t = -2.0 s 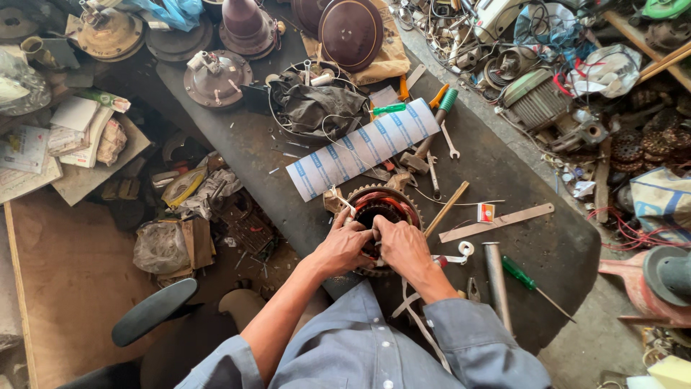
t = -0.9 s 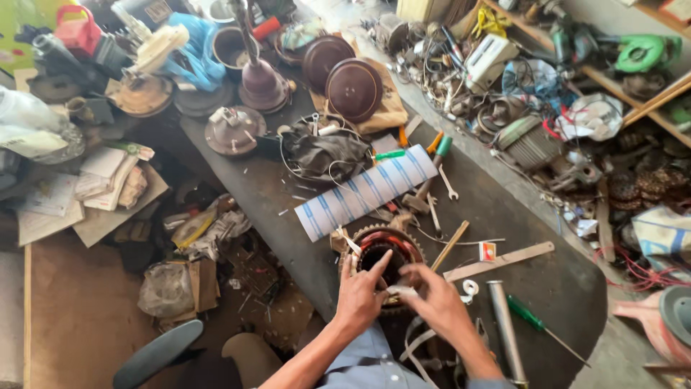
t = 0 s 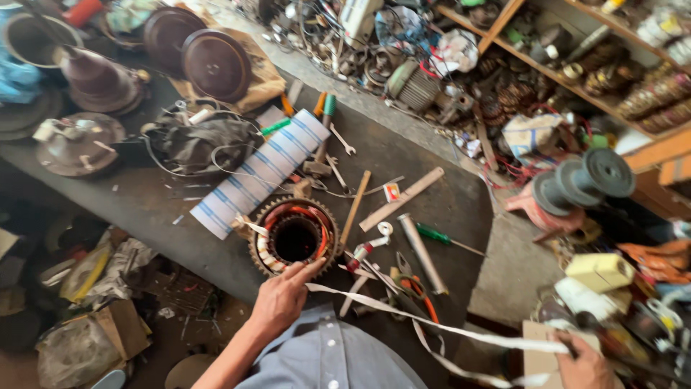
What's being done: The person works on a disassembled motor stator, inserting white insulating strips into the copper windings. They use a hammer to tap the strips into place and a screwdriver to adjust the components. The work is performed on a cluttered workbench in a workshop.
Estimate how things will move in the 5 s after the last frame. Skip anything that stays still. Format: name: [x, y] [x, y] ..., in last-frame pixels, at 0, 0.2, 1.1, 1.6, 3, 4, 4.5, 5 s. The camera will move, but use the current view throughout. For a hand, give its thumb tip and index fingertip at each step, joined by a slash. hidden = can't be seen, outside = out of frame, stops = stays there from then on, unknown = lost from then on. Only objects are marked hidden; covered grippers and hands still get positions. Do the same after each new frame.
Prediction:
long white cotton tape: [437, 326] [402, 343] [350, 313] [334, 310] [313, 315] [312, 305] [311, 295] [311, 272]
black-handled hammer with red and white head: [387, 283] [387, 283] [403, 265] [400, 260] stops
left hand: [302, 287]/[320, 256] [305, 291]/[323, 259] [301, 296]/[322, 271] [302, 299]/[323, 278] [311, 298]/[318, 295] [302, 300]/[305, 295] stops
right hand: [548, 344]/[548, 330] [494, 374]/[482, 350] [441, 292]/[441, 282] [411, 290]/[418, 284] [313, 309]/[314, 297] [322, 288]/[319, 285] [321, 292]/[314, 286] [308, 249]/[308, 245]

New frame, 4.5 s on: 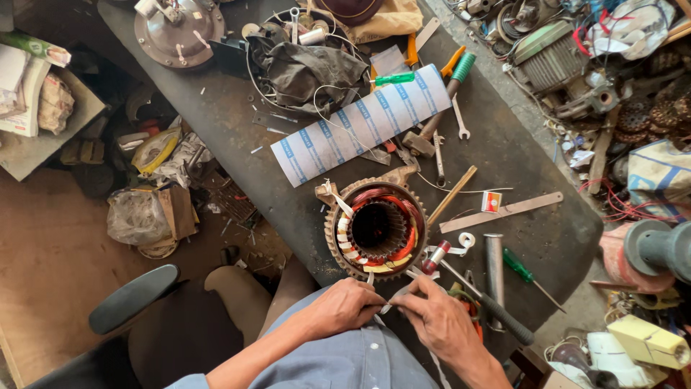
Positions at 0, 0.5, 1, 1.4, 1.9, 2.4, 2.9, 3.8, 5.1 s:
long white cotton tape: [389, 308] [399, 288] [395, 284] [396, 285] [399, 288] outside outside [390, 325] [516, 363]
left hand: [376, 311]/[382, 306] [382, 312]/[385, 308] [384, 303]/[388, 308] [386, 301]/[391, 310] [383, 301]/[387, 311] [387, 280]/[384, 298] [346, 272]/[348, 279] [391, 309]/[390, 308] [395, 320]/[396, 301]
right hand: [402, 311]/[396, 301] [408, 266]/[406, 259] [403, 246]/[390, 238] [401, 251]/[387, 242] [401, 241]/[391, 234] outside outside [428, 265]/[414, 272] [635, 346]/[620, 336]

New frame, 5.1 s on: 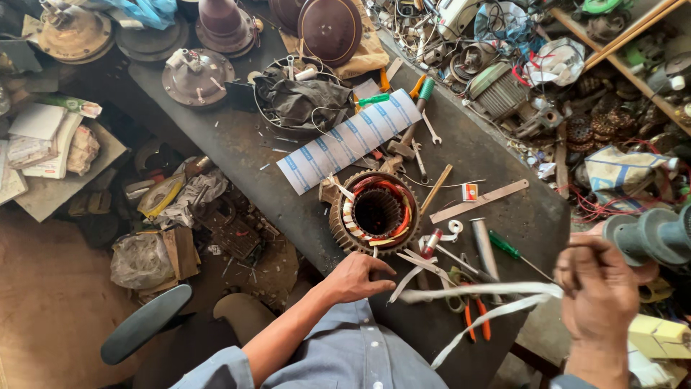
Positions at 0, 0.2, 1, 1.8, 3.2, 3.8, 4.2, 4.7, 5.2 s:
long white cotton tape: [497, 292] [476, 337] [388, 283] [394, 255] [392, 255] [396, 261] [402, 255] [395, 260] [394, 260]
left hand: [393, 286]/[392, 273] [397, 283]/[391, 272] [382, 269]/[373, 277] [384, 269]/[380, 281] [381, 271]/[380, 281] [361, 256]/[359, 272] [364, 260]/[363, 275] [376, 263]/[379, 275] [375, 264]/[377, 277]
right hand: [575, 247]/[565, 245] [467, 265]/[462, 257] [390, 269]/[388, 260] [387, 216]/[374, 215] [370, 231]/[372, 226] [369, 228]/[371, 229] [374, 206]/[374, 206] [373, 213]/[372, 215] [376, 212]/[371, 215]

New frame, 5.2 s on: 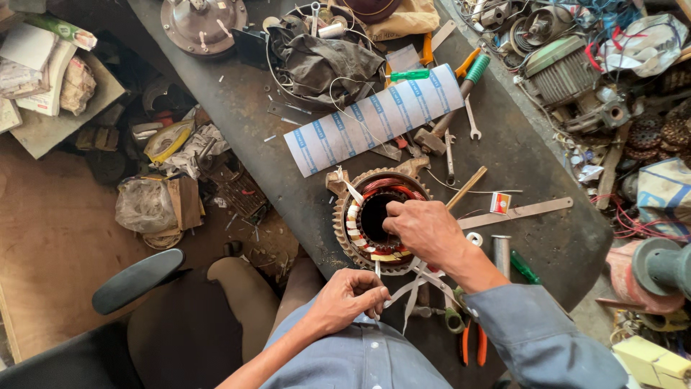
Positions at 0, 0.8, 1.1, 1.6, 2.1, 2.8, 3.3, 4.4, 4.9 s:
left hand: [386, 291]/[385, 303] [386, 291]/[384, 302] [386, 294]/[380, 305] [385, 291]/[380, 302] [379, 287]/[377, 299] [378, 288]/[376, 301] [381, 290]/[377, 301] [387, 286]/[385, 279] [406, 255]/[391, 252]
right hand: [397, 227]/[390, 228] [391, 235]/[388, 239] [386, 230]/[387, 226] [391, 233]/[388, 235] [384, 228]/[386, 225] [390, 233]/[394, 229] [394, 237]/[386, 242] [408, 267]/[395, 240] [392, 322]/[400, 314]

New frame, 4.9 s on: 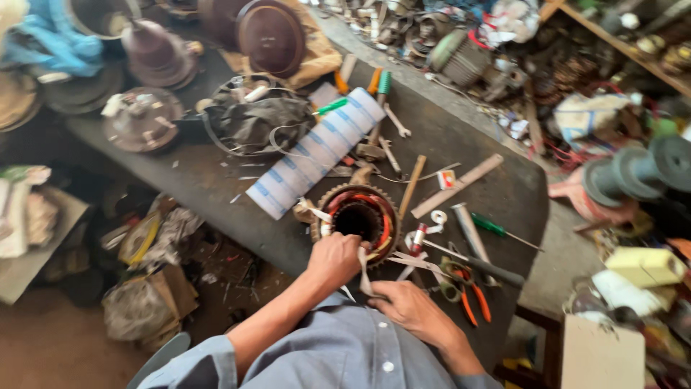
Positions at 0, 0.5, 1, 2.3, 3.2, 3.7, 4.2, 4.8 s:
long white cotton tape: [365, 276] [363, 275] [364, 265] [362, 260] stops
long green-handled screwdriver: [504, 232] [504, 232] [504, 232] [420, 248] [452, 263] [479, 283] [464, 284] hidden
left hand: [365, 245]/[353, 248] [355, 246]/[347, 248] [357, 245]/[350, 245] [351, 243]/[348, 244] [361, 240]/[365, 237] [356, 238]/[348, 241] [360, 241]/[349, 244] [350, 237]/[342, 235]
right hand: [370, 304]/[376, 296] [438, 278]/[441, 268] [497, 231]/[503, 208] [416, 252]/[451, 226] [474, 259]/[501, 245] [493, 283]/[533, 284] [477, 265]/[502, 251] [363, 230]/[364, 224]

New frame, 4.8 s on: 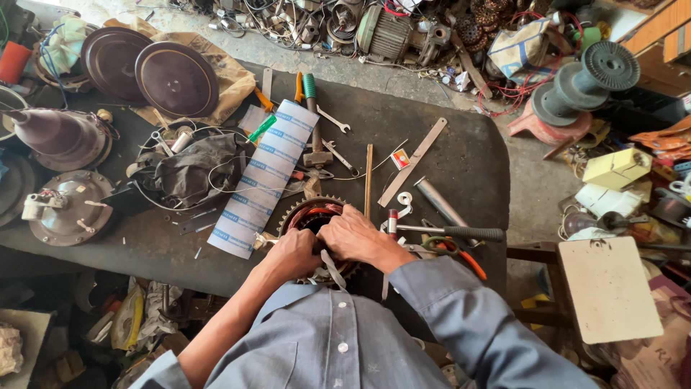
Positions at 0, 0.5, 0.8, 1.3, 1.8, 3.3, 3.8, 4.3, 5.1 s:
long white cotton tape: [334, 270] [325, 265] [326, 265] [330, 270] [331, 271] [348, 279] [356, 274] [355, 277] [352, 280]
left hand: [318, 255]/[311, 255] [310, 245]/[308, 250] [307, 245]/[302, 248] [313, 247]/[307, 247] [317, 255]/[311, 259] [326, 279]/[334, 292] [328, 282]/[340, 292] [321, 283]/[336, 292] [311, 287]/[330, 290]
right hand: [327, 243]/[327, 238] [323, 245]/[317, 245] [328, 246]/[318, 243] [324, 247]/[327, 243] [335, 247]/[331, 243] [382, 250]/[370, 251] [372, 280]/[379, 275] [381, 279]/[386, 289] [366, 270]/[362, 274]

